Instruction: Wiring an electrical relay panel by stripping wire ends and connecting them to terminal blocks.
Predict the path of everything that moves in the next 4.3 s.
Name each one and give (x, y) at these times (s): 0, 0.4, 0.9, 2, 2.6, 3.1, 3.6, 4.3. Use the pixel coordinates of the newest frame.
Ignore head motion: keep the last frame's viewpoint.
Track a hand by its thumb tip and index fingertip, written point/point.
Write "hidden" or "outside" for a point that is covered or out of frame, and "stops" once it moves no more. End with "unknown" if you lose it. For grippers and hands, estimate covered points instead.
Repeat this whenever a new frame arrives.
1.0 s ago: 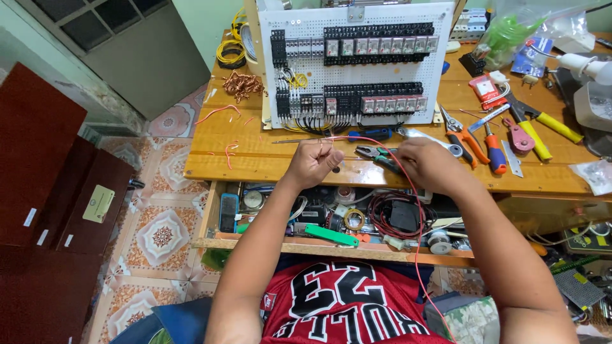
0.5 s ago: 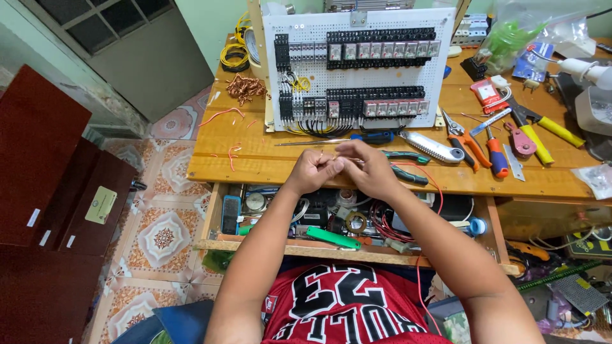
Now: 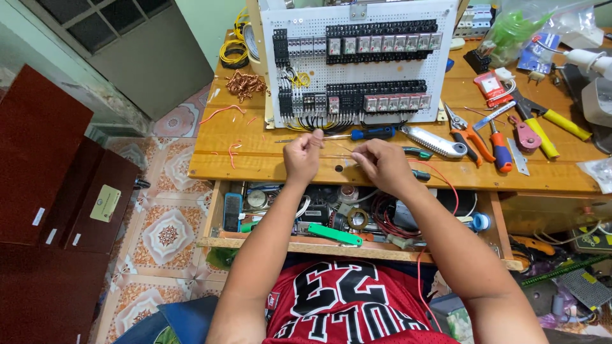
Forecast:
left hand: (321, 133)/(325, 150) (304, 129)/(314, 144) (335, 147)/(325, 165) (317, 139)/(339, 132) (296, 128)/(321, 117) (320, 141)/(332, 143) (327, 170)/(358, 175) (358, 158)/(360, 164)
right hand: (354, 154)/(355, 152) (366, 150)/(366, 148) (393, 128)/(395, 127) (368, 145)/(372, 146) (370, 140)/(375, 142) (386, 137)/(390, 139) (359, 155)/(362, 155) (372, 145)/(374, 148)

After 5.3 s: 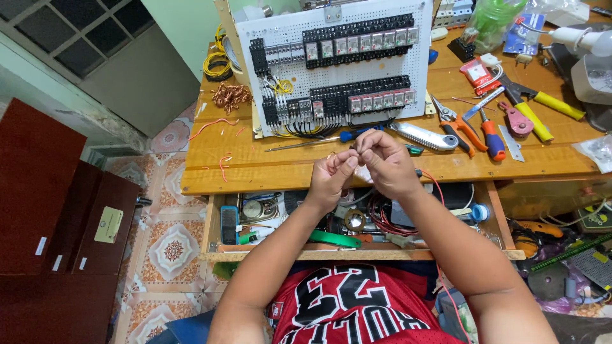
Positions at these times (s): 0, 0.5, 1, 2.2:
long red wire: (437, 186) (406, 209) (232, 205) (228, 224)
green and black handled pliers: (402, 156) (402, 156) (373, 155) (321, 159)
left hand: (355, 160)/(360, 155) (275, 160)/(285, 154) (109, 197)/(111, 181) (307, 145)/(314, 142)
right hand: (362, 149)/(363, 151) (373, 166)/(383, 152) (376, 163)/(387, 154) (348, 164)/(359, 165)

